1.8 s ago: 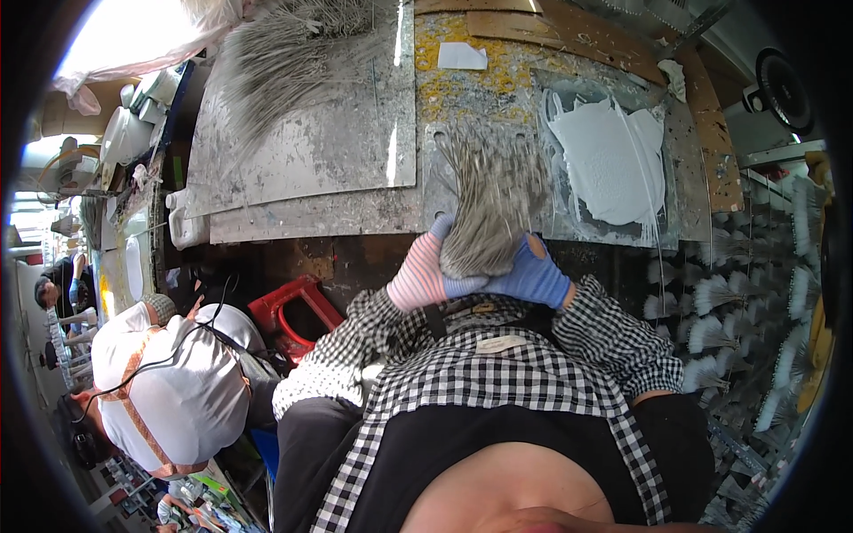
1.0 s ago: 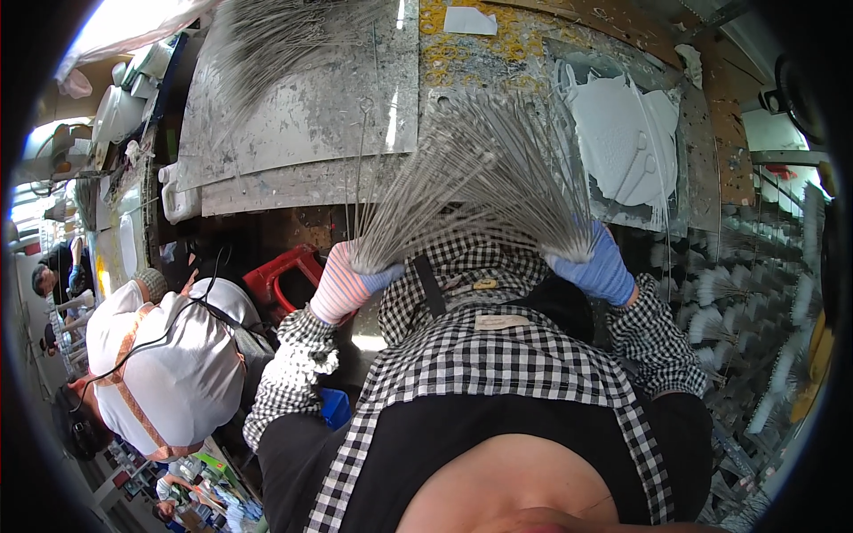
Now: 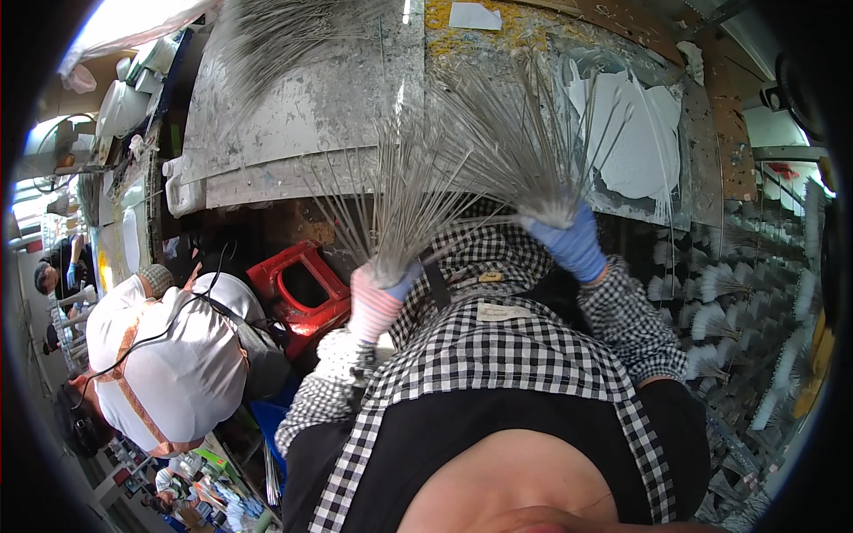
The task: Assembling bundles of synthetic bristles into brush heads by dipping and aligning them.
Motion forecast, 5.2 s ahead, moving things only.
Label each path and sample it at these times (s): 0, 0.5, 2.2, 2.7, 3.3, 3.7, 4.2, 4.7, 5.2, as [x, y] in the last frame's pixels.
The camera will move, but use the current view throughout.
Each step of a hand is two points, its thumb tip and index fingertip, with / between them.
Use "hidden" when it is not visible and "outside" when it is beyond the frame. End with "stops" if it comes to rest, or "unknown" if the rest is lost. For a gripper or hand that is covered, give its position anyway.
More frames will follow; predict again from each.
bundle of grey bristles: [473, 167] [603, 126] [475, 182] [465, 230] [488, 245] [470, 232] stops
left hand: [416, 264]/[410, 252] [317, 244]/[317, 251] [486, 277]/[499, 249] [486, 198]/[479, 137] [521, 248]/[528, 200] [495, 198]/[489, 174] [481, 199]/[474, 164] [496, 200]/[491, 169] [484, 194]/[481, 171]
right hand: [525, 218]/[526, 202] [592, 205]/[589, 195] [479, 263]/[481, 222] [478, 303]/[478, 244] [479, 74]/[431, 84] [543, 106]/[511, 88] [522, 243]/[515, 236] [494, 159]/[483, 143] [471, 102]/[456, 97]

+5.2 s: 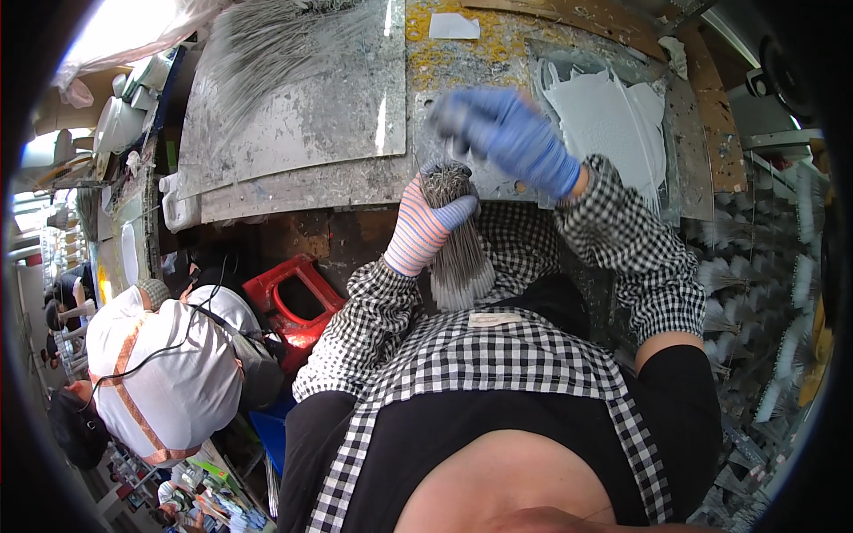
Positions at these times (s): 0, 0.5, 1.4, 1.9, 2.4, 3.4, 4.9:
bundle of grey bristles: [456, 237] [459, 242] [476, 95] [475, 166] [472, 171] [467, 179] [469, 190]
left hand: [470, 199]/[467, 177] [477, 200]/[472, 177] [529, 109]/[499, 62] [519, 124]/[506, 83] [492, 117]/[502, 76] [468, 181]/[472, 136] [492, 255]/[500, 240]
right hand: [450, 108]/[437, 104] [424, 176]/[414, 156] [516, 115]/[509, 87] [395, 132]/[356, 51] [321, 187]/[276, 91] [465, 197]/[473, 124] [494, 244]/[474, 242]

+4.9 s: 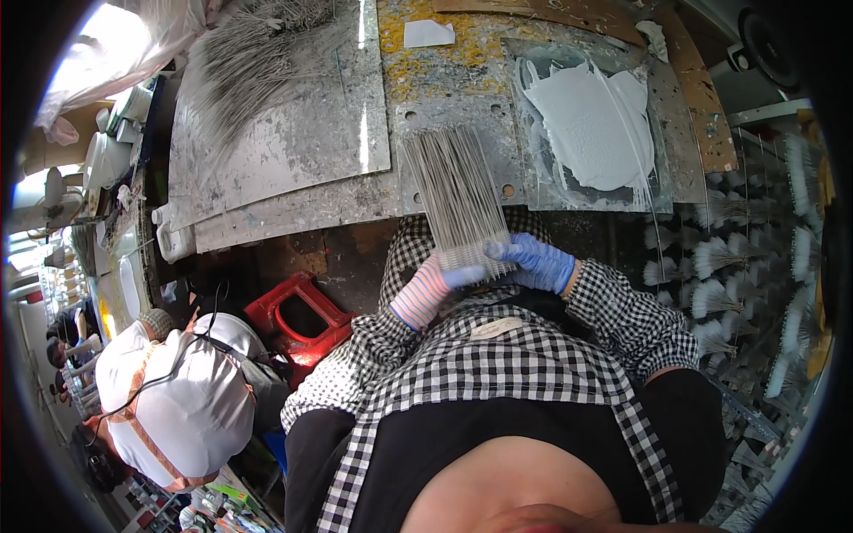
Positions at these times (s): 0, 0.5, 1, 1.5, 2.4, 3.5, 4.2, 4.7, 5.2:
bundle of grey bristles: [456, 200] [465, 215] [455, 232] [452, 107] hidden [465, 148] [546, 142] [599, 141] [593, 138]
left hand: [484, 264]/[492, 247] [495, 302]/[482, 254] [499, 260]/[490, 144] [494, 107]/[480, 82] [500, 136]/[505, 86] [499, 97]/[513, 63] [495, 121]/[512, 111] [648, 112]/[643, 102] [636, 129]/[635, 115]
right hand: [485, 252]/[466, 250] [480, 291]/[472, 255] [478, 306]/[464, 253] [433, 169]/[449, 122] [366, 173]/[246, 164] [442, 148]/[441, 97] [433, 162]/[432, 133] [574, 129]/[604, 99] [568, 130]/[595, 103]

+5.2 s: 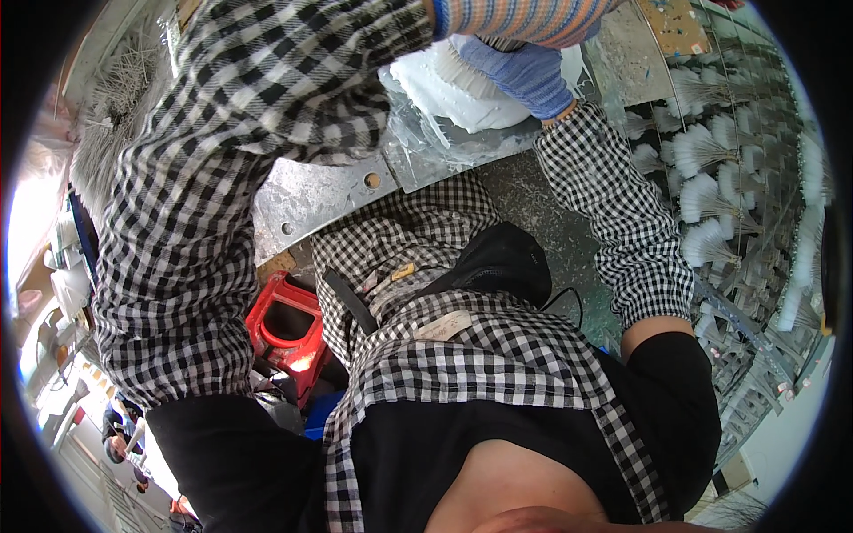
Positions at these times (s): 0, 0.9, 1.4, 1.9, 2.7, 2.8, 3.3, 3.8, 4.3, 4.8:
bundle of grey bristles: [480, 53] [479, 55] [481, 57] [409, 75] [279, 135] [244, 150] [146, 125] [146, 162] [224, 173] [195, 264]
yellow rubber band: hidden hidden hidden hidden hidden [316, 31] [240, 41] [199, 73] [275, 104] hidden
left hand: [538, 21]/outside [564, 35]/outside [574, 46]/[573, 14] [563, 60]/[587, 19] [339, 128]/[328, 95] [301, 148]/[297, 130] [186, 88]/[181, 80] [174, 117]/[176, 106] [276, 153]/[244, 138] [291, 169]/[251, 116]
right hand: [444, 53]/[473, 2] [447, 58]/[467, 8] [447, 60]/[461, 11] [450, 71]/[476, 23] [344, 46]/[334, 30] [332, 25]/[330, 17] [245, 28]/[251, 32] [209, 89]/[171, 101] [209, 84]/[235, 60] [98, 238]/[28, 278]

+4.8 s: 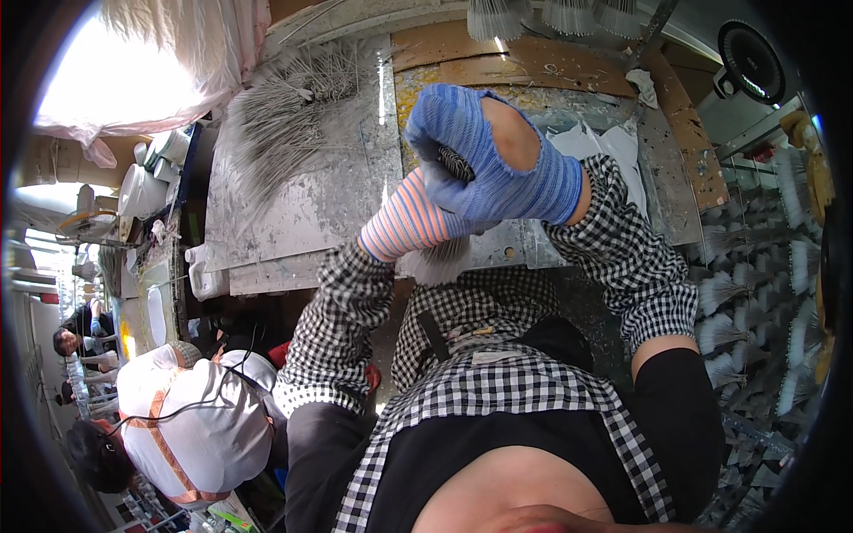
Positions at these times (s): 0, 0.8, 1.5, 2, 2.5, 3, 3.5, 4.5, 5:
bundle of grey bristles: [440, 220] [460, 194] [455, 196] [413, 177] [431, 148] [463, 162] [479, 162] [584, 179] [583, 177]
yellow rubber band: hidden hidden hidden [348, 173] [391, 92] [444, 99] [504, 126] [604, 188] [602, 181]
left hand: [484, 214]/[485, 177] [462, 192]/[478, 187] [465, 204]/[476, 192] [390, 173]/[422, 146] [452, 138]/[447, 129] [482, 184]/[475, 150] [487, 171]/[482, 147] [586, 193]/[597, 168] [583, 189]/[595, 163]
right hand: [433, 167]/[408, 136] [572, 181]/[569, 166] [553, 200]/[549, 190] [558, 198]/[554, 187] [517, 182]/[512, 167] [510, 213]/[512, 198] [517, 208]/[518, 188] [563, 196]/[568, 182] [561, 198]/[571, 191]

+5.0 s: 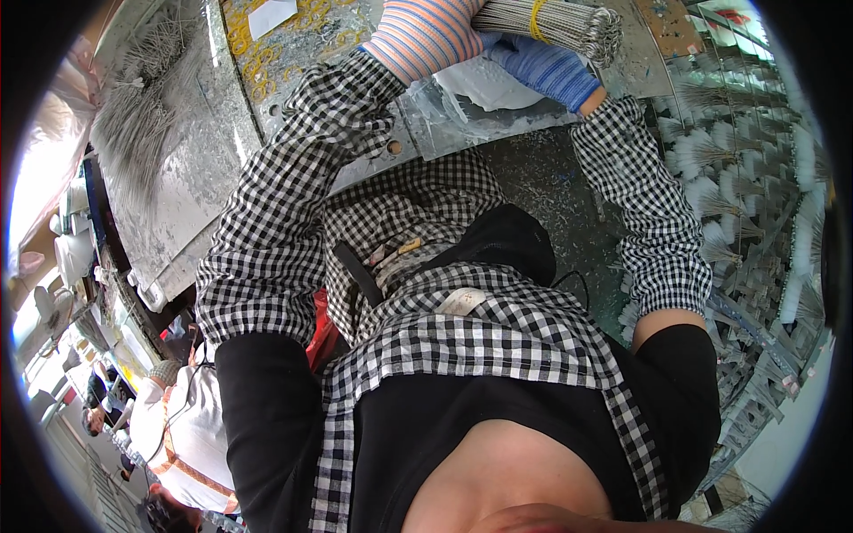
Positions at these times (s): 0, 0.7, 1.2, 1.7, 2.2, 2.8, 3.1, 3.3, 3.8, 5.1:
bundle of grey bristles: [507, 19] [499, 10] [294, 107] [95, 114] [90, 122] hidden hidden hidden hidden hidden
yellow rubber band: [537, 17] [514, 3] [220, 85] [62, 118] [47, 151] hidden hidden hidden hidden hidden
left hand: [508, 33]/outside [498, 22]/outside [228, 74]/[300, 38] [89, 87]/[91, 85] [86, 84]/[92, 82] unknown
right hand: [482, 53]/[496, 42] [504, 45]/[503, 20] unknown

